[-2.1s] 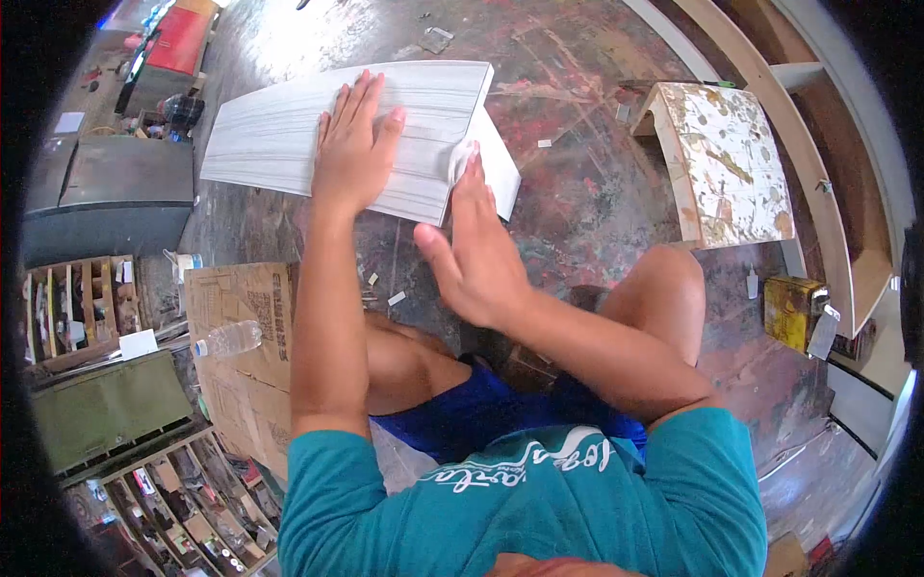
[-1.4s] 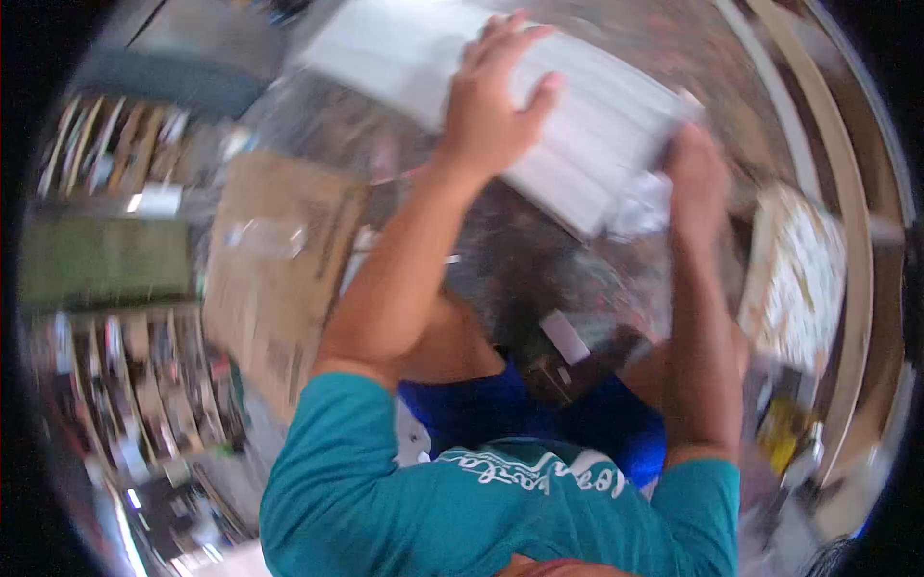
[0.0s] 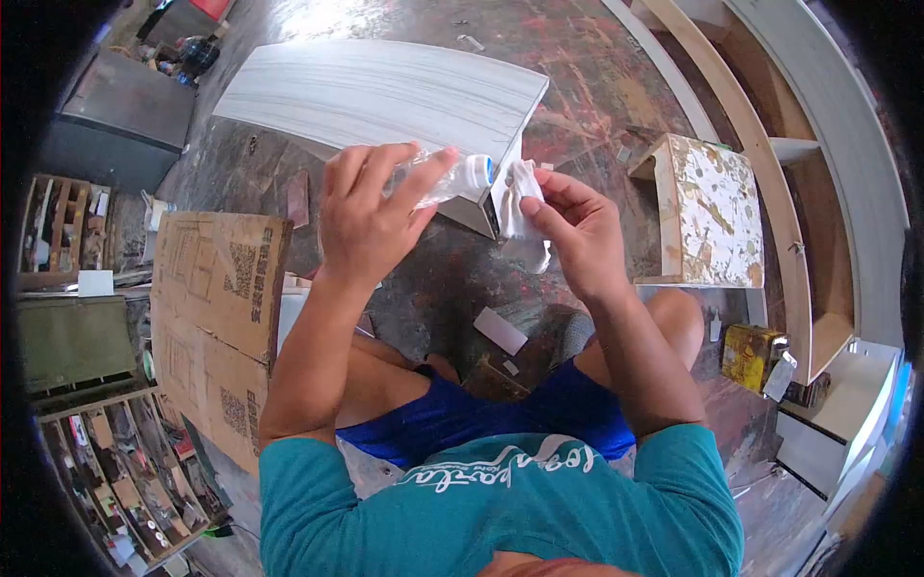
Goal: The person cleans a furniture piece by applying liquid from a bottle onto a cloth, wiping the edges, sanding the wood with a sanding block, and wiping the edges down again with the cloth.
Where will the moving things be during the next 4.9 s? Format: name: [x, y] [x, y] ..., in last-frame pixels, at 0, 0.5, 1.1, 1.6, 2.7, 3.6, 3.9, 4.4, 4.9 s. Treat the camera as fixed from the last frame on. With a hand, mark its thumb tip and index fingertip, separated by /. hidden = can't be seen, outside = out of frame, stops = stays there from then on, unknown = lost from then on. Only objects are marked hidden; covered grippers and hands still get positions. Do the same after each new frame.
white cloth: [521, 205] [522, 203] [510, 210] [557, 219] [501, 163] [509, 169] [512, 171] [558, 115] [552, 80]
clear plastic bottle: [436, 177] [447, 184] [449, 187] [428, 131] [384, 47] [388, 56] [389, 51] [385, 42] [385, 40]
left hand: [420, 204]/[451, 154] [420, 190]/[468, 157] [427, 196]/[473, 158] [447, 149]/[441, 87] [405, 38]/[384, 34] [400, 35]/[374, 33] [404, 38]/[378, 37] [398, 33]/[383, 31] [402, 33]/[382, 27]
right hand: [526, 202]/[522, 178] [527, 203]/[527, 175] [516, 214]/[518, 182] [562, 134]/[563, 101] [499, 192]/[476, 185] [431, 156]/[445, 115] [486, 128]/[503, 97] [507, 146]/[536, 104] [546, 97]/[551, 82]

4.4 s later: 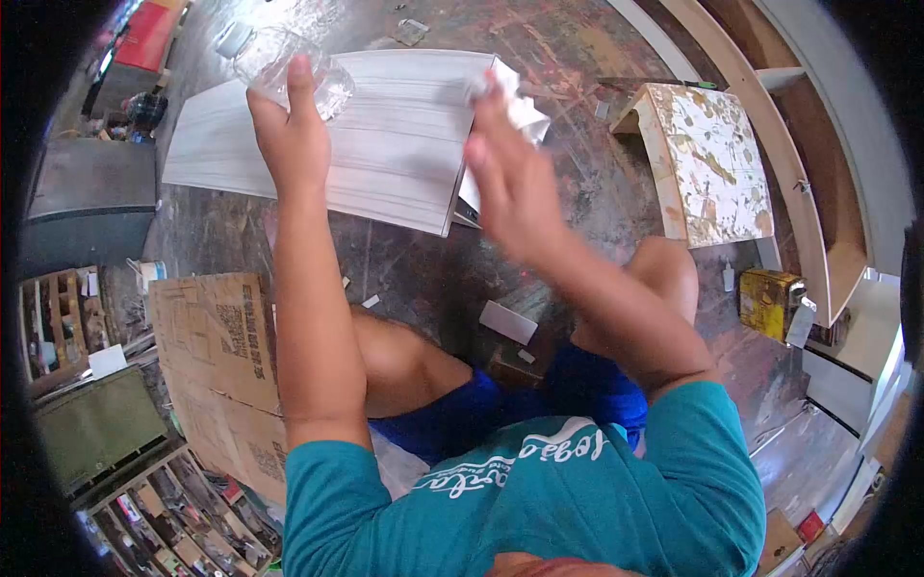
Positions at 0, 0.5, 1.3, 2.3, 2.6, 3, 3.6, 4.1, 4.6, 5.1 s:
white cloth: [514, 104] [498, 59] [466, 214] [491, 192] [500, 169] [500, 141] [483, 122] [493, 141] [503, 161] [502, 123]
right hand: [459, 160]/[484, 95] [494, 84]/[499, 60] [436, 318]/[449, 226] [441, 262]/[460, 181] [440, 257]/[470, 166] [440, 229]/[476, 148] [447, 208]/[483, 132] unknown

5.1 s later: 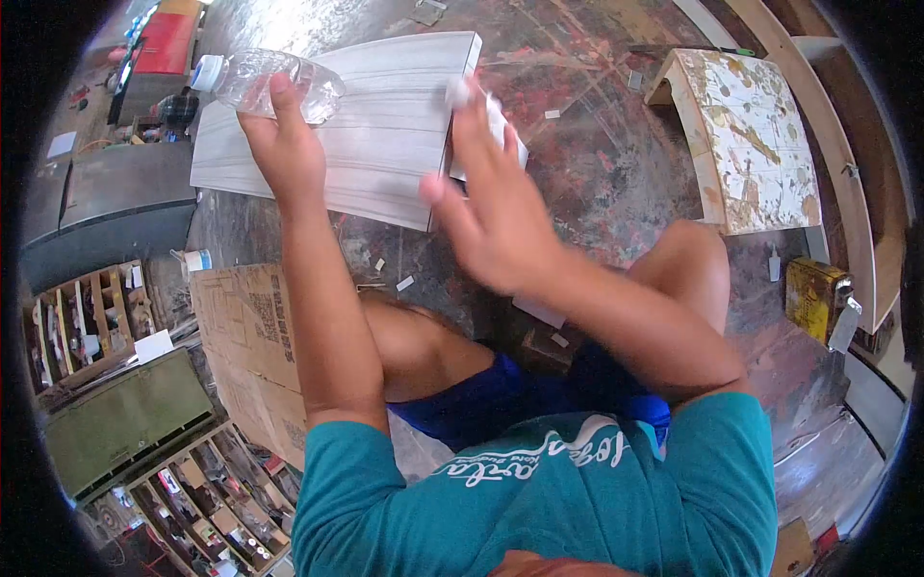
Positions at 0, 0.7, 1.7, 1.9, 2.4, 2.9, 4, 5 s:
white cloth: [479, 107] [490, 106] [486, 146] [482, 142] [483, 167] [453, 154] [453, 169] [450, 166]
right hand: [422, 188]/[468, 97] [431, 218]/[453, 134] [483, 127]/[486, 118] [472, 104]/[475, 98] [459, 111]/[470, 113] [453, 137]/[466, 139] [449, 144]/[470, 148] [442, 152]/[468, 153]

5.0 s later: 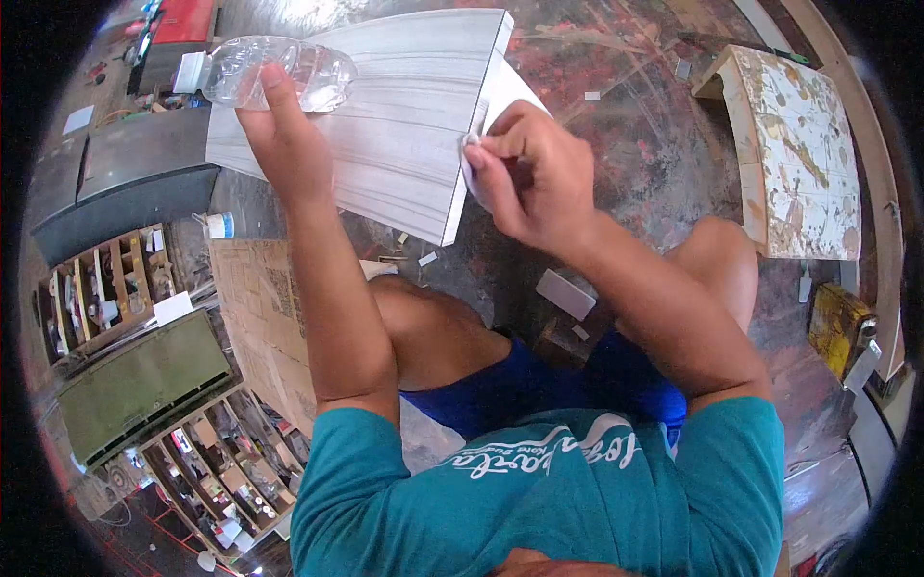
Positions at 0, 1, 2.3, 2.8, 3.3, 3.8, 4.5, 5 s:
white cloth: [472, 167] [490, 104] [489, 159] [494, 137] [494, 139] [495, 124] [512, 121] [511, 107]
right hand: [464, 150]/[494, 153] [487, 61]/[513, 77] [472, 105]/[497, 138] [482, 87]/[502, 120] [481, 90]/[502, 128] [495, 66]/[513, 105] [489, 20]/[523, 60] [488, 6]/[523, 51]

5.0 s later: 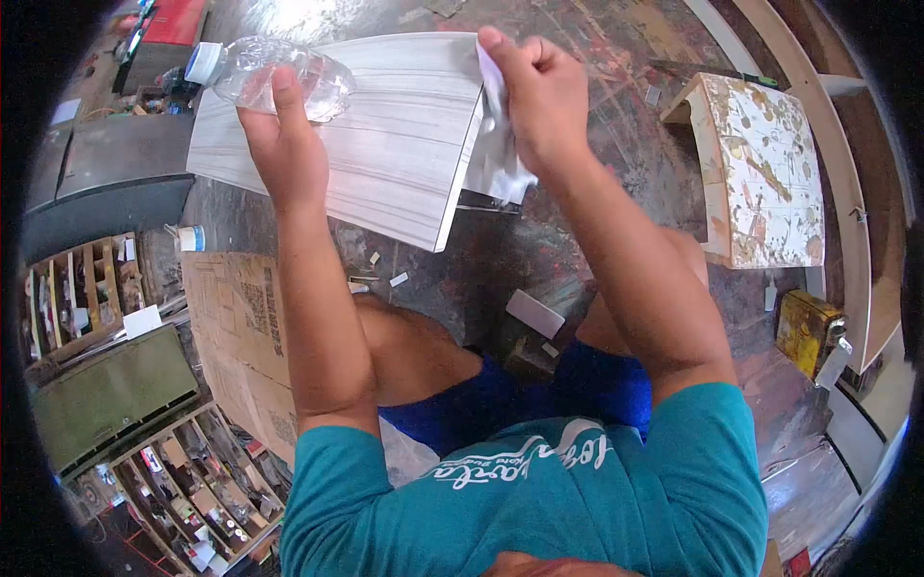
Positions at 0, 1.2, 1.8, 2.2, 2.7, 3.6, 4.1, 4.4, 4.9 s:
white cloth: [498, 133] [498, 145] [469, 186] [461, 223] [458, 242] [449, 271] [451, 255] [457, 262] [464, 184]
clear plastic bottle: [274, 78] [275, 75] [288, 84] [289, 87] [301, 94] stops
right hand: [486, 36]/[513, 81] [499, 37]/[515, 87] [459, 136]/[488, 182] [454, 178]/[480, 217] [453, 178]/[483, 218] [443, 221]/[473, 257] [444, 211]/[469, 245] [440, 229]/[456, 259] [466, 172]/[497, 190]

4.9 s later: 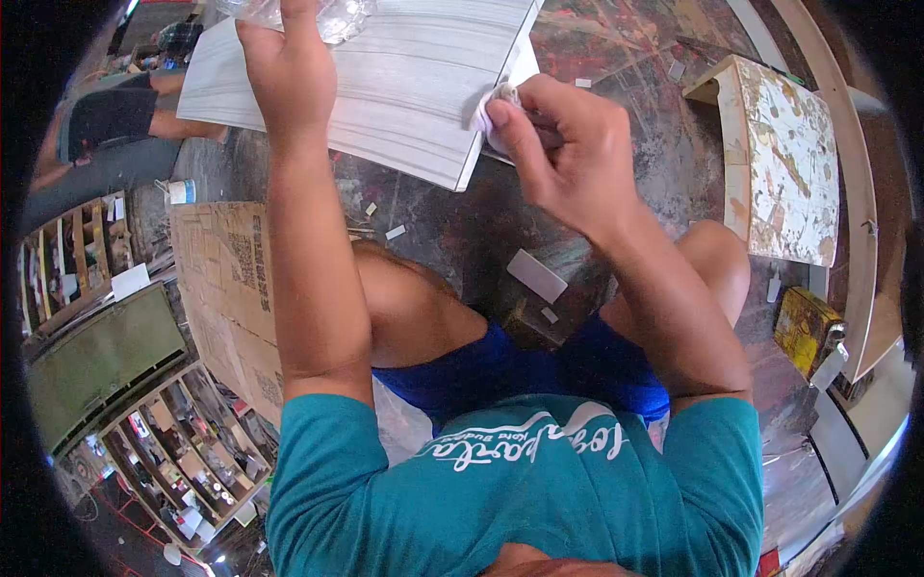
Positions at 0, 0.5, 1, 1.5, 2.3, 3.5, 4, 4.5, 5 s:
white cloth: [495, 118] [474, 165] [475, 155] [489, 113] [492, 118] [478, 149] [479, 144] [494, 120] [500, 165]
right hand: [498, 105]/[532, 130] [480, 156]/[498, 161] [481, 144]/[505, 155] [499, 112]/[520, 127] [493, 116]/[520, 135] [486, 132]/[515, 154] [473, 151]/[506, 158] [486, 111]/[507, 140] [478, 102]/[483, 161]

